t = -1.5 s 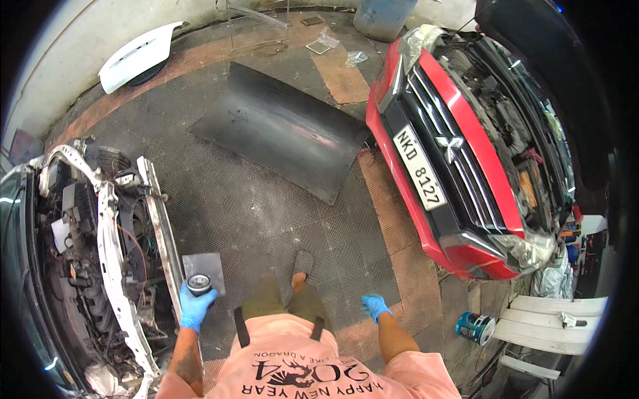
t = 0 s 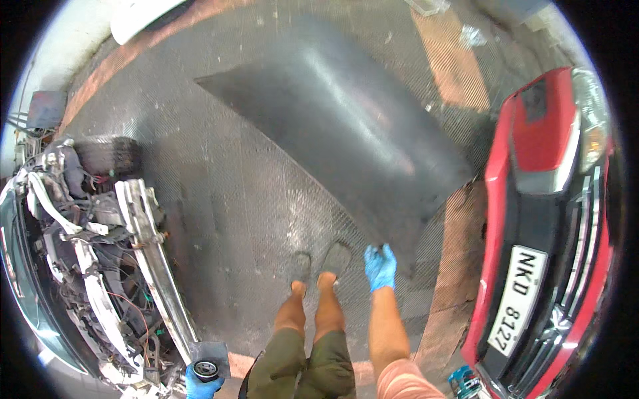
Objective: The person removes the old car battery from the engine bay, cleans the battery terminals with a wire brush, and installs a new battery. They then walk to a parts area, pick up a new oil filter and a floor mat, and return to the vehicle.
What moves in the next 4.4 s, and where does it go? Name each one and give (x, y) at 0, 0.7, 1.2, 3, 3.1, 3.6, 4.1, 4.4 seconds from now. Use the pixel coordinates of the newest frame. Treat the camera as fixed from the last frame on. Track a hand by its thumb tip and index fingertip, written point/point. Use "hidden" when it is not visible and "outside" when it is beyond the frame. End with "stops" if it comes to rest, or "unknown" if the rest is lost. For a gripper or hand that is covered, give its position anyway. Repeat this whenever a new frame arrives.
black oil filter with metal top: (206, 371) (133, 278) (106, 229) (108, 191) (103, 190) (107, 174) (106, 168) (104, 165)
large black floor mat: (344, 135) (305, 159) hidden hidden hidden hidden hidden hidden
small square sheet, grey and yellowish: (211, 355) (138, 255) (107, 205) (113, 169) (108, 170) (113, 150) (113, 144) (111, 139)
left hand: (224, 381)/(207, 365) (146, 296)/(132, 268) (115, 248)/(105, 219) (114, 214)/(108, 184) (112, 210)/(108, 180) (116, 195)/(110, 166) (114, 192)/(112, 158) (112, 187)/(110, 154)
right hand: (387, 245)/(382, 245) (351, 325)/(354, 314) unknown

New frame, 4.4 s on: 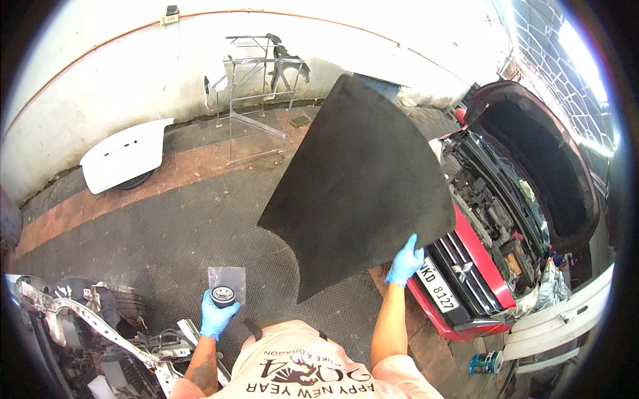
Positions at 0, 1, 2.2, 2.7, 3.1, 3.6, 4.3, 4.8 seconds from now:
black oil filter with metal top: (223, 296) (233, 306) (223, 305) (231, 300) (221, 312) (246, 322) outside outside
large black floor mat: (359, 185) (343, 128) (357, 109) (308, 179) (332, 149) (390, 216) (449, 316) (467, 365)
small square sheet, grey and yellowish: (228, 282) (237, 291) (227, 290) (237, 286) (228, 297) (257, 312) (326, 396) outside
left hand: (239, 305)/(223, 291) (249, 314)/(230, 302) (238, 313)/(221, 301) (246, 313)/(230, 298) (238, 322)/(223, 308) (259, 335)/(248, 317) outside outside
right hand: (414, 236)/(409, 241) (464, 147)/(463, 141) (517, 110)/(517, 105) (366, 240)/(372, 240) (422, 215)/(422, 212) (446, 289)/(444, 286) (476, 366)/(475, 363) outside/(480, 397)

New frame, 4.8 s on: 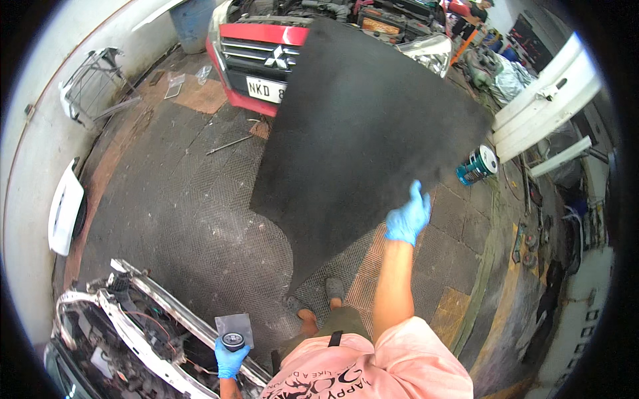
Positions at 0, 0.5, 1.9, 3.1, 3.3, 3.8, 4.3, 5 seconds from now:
black oil filter with metal top: (234, 342) (262, 360) (266, 358) (193, 327) (181, 294) (165, 200) (174, 172) (258, 142)
large black floor mat: (359, 145) (350, 249) (306, 193) (306, 193) (306, 193) (306, 193) (306, 193) (309, 167)
small square sheet, grey and yellowish: (234, 328) (267, 346) (263, 343) (189, 312) (179, 278) (178, 188) (233, 181) (278, 123)
left hand: (248, 347)/(231, 337) (277, 365)/(259, 358) (281, 357)/(261, 353) (210, 328)/(193, 322) (198, 297)/(182, 290) (179, 208)/(170, 197) (181, 178)/(179, 173) (259, 148)/(259, 137)
right hand: (416, 184)/(421, 182) (405, 286)/(404, 285) (385, 326)/(383, 329) (318, 263)/(321, 265) (324, 261)/(325, 264) (191, 203)/(192, 198) (236, 184)/(241, 189) (290, 151)/(295, 149)

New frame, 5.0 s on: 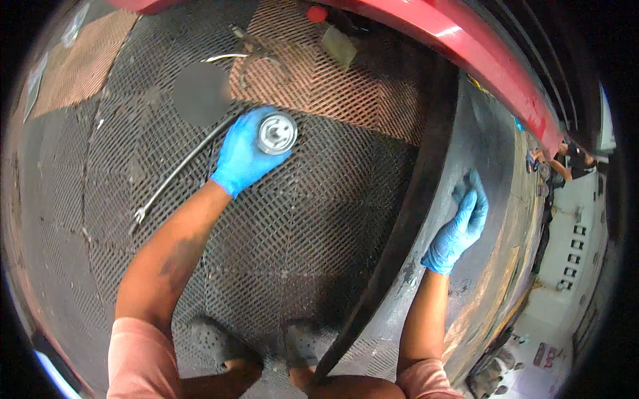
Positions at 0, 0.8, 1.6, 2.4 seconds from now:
black oil filter with metal top: (277, 134) (294, 97) stops
large black floor mat: (454, 190) (419, 172) stops
left hand: (281, 150)/(268, 113) (337, 246)/(343, 217) (336, 243)/(343, 211) (338, 209)/(322, 173)
right hand: (459, 186)/(463, 173) (364, 200)/(378, 187) (413, 201)/(425, 185) (407, 202)/(420, 185)

